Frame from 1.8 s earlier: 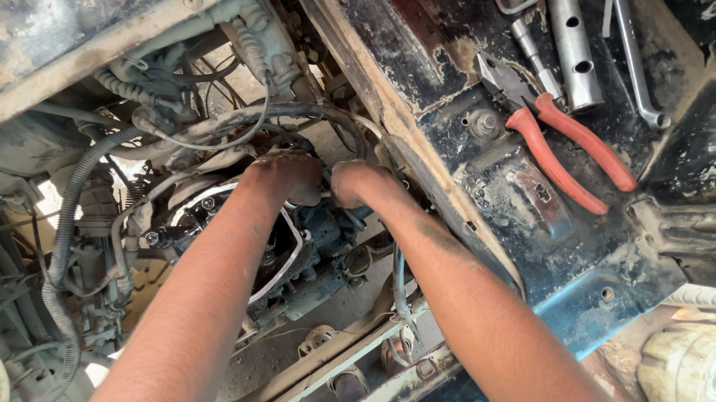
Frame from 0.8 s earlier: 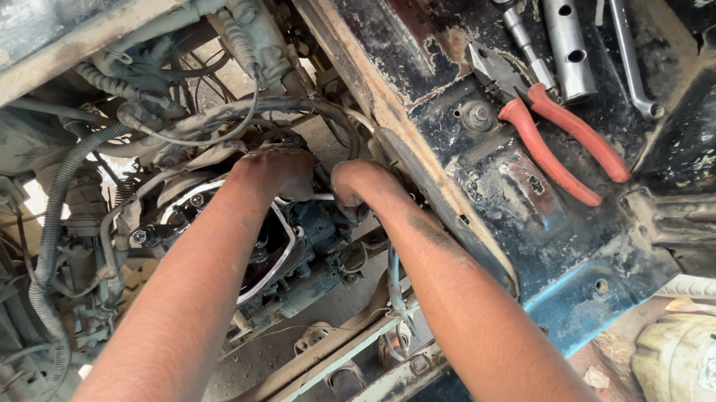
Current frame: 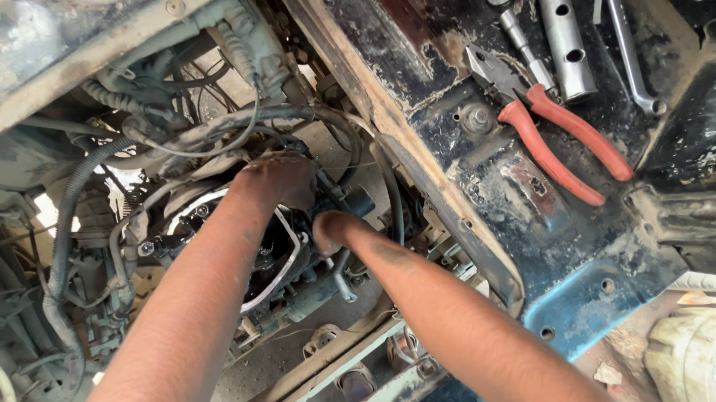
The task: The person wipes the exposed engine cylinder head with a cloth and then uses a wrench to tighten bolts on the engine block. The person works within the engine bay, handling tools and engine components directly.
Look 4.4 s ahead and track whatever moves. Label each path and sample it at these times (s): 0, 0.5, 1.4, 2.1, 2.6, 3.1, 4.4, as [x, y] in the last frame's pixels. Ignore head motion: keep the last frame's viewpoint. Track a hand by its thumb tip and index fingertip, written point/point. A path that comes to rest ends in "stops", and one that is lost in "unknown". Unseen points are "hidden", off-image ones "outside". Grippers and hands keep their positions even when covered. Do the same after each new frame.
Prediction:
slim silver ring spanner: [329, 261] [336, 212] [332, 198] [326, 195] [326, 197] [329, 215] [338, 230]
right hand: [321, 254]/[325, 247] [350, 209]/[355, 200] [352, 192]/[355, 184] [350, 186]/[352, 179] [342, 194]/[346, 174] [338, 223]/[342, 208] [344, 239]/[350, 229]

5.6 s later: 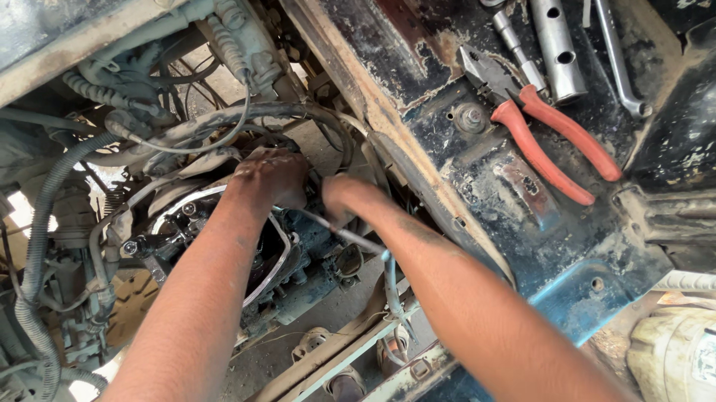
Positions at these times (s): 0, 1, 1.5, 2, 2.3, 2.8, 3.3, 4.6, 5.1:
slim silver ring spanner: [333, 229] [324, 204] [329, 254] [348, 216] [390, 197] [465, 39] [443, 49] stops
short steel socket with extension: [518, 53] [518, 53] [518, 53] [518, 53] [518, 53] [545, 10] hidden hidden hidden
left hand: [294, 199]/[289, 187] [298, 200]/[289, 193] [304, 198]/[290, 188] [335, 173]/[315, 175] [349, 121]/[361, 131] outside/[410, 3] [318, 206]/[324, 189] [294, 200]/[298, 196] [301, 204]/[303, 196]
right hand: [334, 229]/[339, 220] [340, 207]/[349, 201] [316, 242]/[325, 237] [357, 236]/[361, 232] [532, 127]/[530, 124] [552, 29]/[558, 15] [349, 210]/[339, 211] [300, 220]/[291, 222] [305, 208]/[290, 206]

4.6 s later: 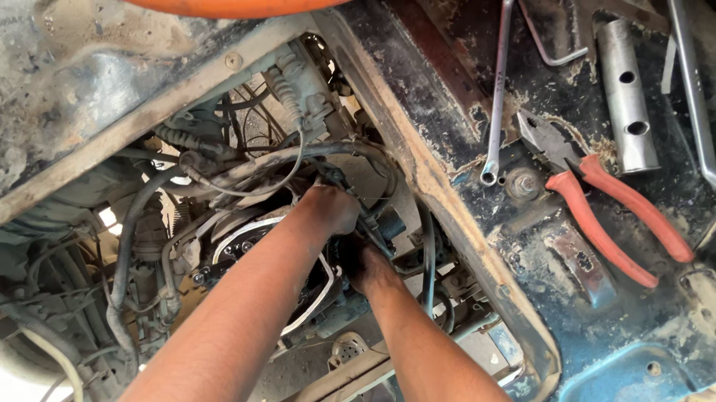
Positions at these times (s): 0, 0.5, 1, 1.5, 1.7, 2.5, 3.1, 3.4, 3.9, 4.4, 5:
left hand: [337, 221]/[342, 215] [343, 225]/[347, 215] [347, 227]/[348, 214] [350, 210]/[346, 206] [353, 214]/[352, 203] [350, 209]/[347, 208] [346, 220]/[345, 219] [345, 215]/[342, 214] [349, 210]/[342, 208] [348, 198]/[335, 196] [348, 214]/[346, 207]
right hand: [344, 235]/[336, 234] [350, 223]/[335, 221] [350, 226]/[338, 224] [347, 226]/[335, 221] [352, 222]/[339, 220] [347, 235]/[333, 226] [347, 229]/[334, 229] [345, 228]/[335, 222] [343, 225]/[332, 223] [352, 227]/[340, 223] [342, 229]/[333, 228]

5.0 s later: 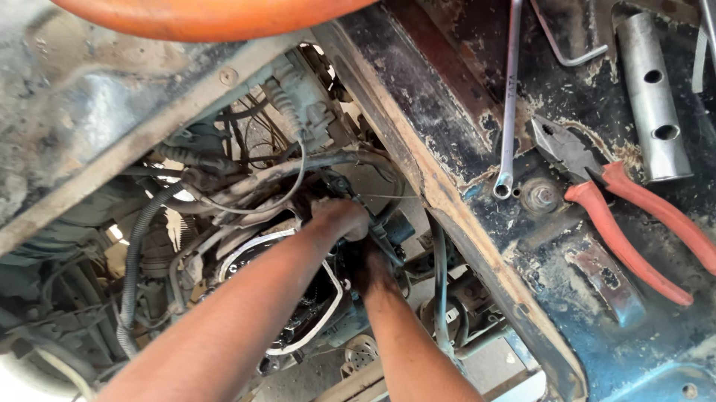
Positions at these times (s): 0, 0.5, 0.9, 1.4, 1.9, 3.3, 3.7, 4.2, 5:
left hand: [355, 220]/[353, 213] [353, 222]/[351, 211] [354, 219]/[352, 206] [353, 225]/[351, 212] [351, 229]/[348, 209] [346, 222]/[349, 196] [348, 231]/[352, 204] [356, 202]/[345, 190] [355, 209]/[352, 200]

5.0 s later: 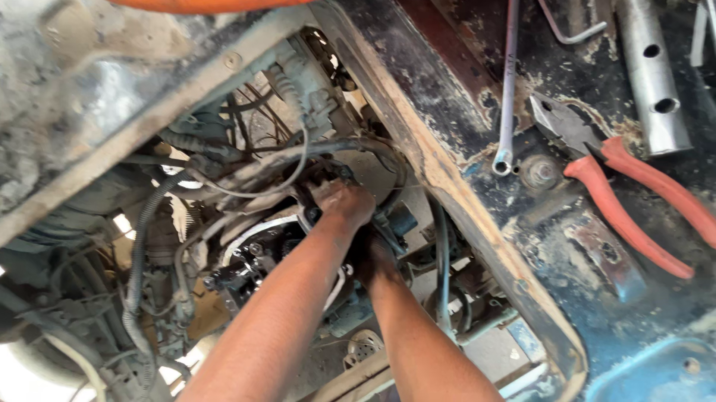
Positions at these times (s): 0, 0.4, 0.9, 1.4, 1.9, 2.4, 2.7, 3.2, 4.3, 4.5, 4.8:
left hand: [360, 201]/[358, 193] [358, 203]/[358, 189] [355, 198]/[349, 183] [334, 219]/[336, 201] [341, 227]/[327, 221] [349, 209]/[354, 198] [350, 217]/[355, 200] [362, 217]/[361, 197] [357, 200]/[359, 192] [357, 202]/[356, 192] [354, 207]/[352, 193]
right hand: [357, 226]/[347, 221] [362, 218]/[350, 213] [346, 235]/[337, 229] [363, 210]/[357, 213] [361, 212]/[344, 211] [359, 212]/[347, 213] [358, 211]/[343, 210] [360, 216]/[345, 219] [355, 213]/[341, 212] stops

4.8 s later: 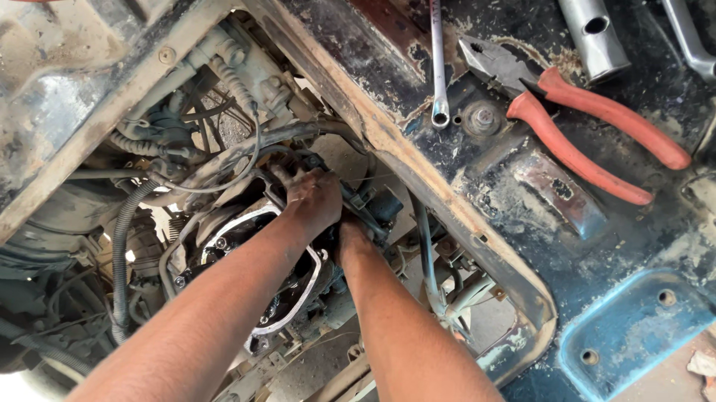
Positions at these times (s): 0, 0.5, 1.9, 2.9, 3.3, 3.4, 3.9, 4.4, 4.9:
left hand: [331, 202]/[329, 189] [327, 207]/[329, 192] [338, 205]/[337, 212] [344, 196]/[341, 184] [338, 191]/[335, 190] [338, 190]/[337, 197] [335, 203]/[332, 195] [331, 207]/[334, 198] [335, 197]/[332, 184]
right hand: [335, 207]/[322, 211] [335, 214]/[321, 218] [335, 207]/[328, 212] [337, 206]/[330, 208] [321, 185]/[315, 186] [321, 185]/[315, 185] [339, 211]/[324, 211] [344, 210]/[330, 211] [342, 215]/[330, 217]

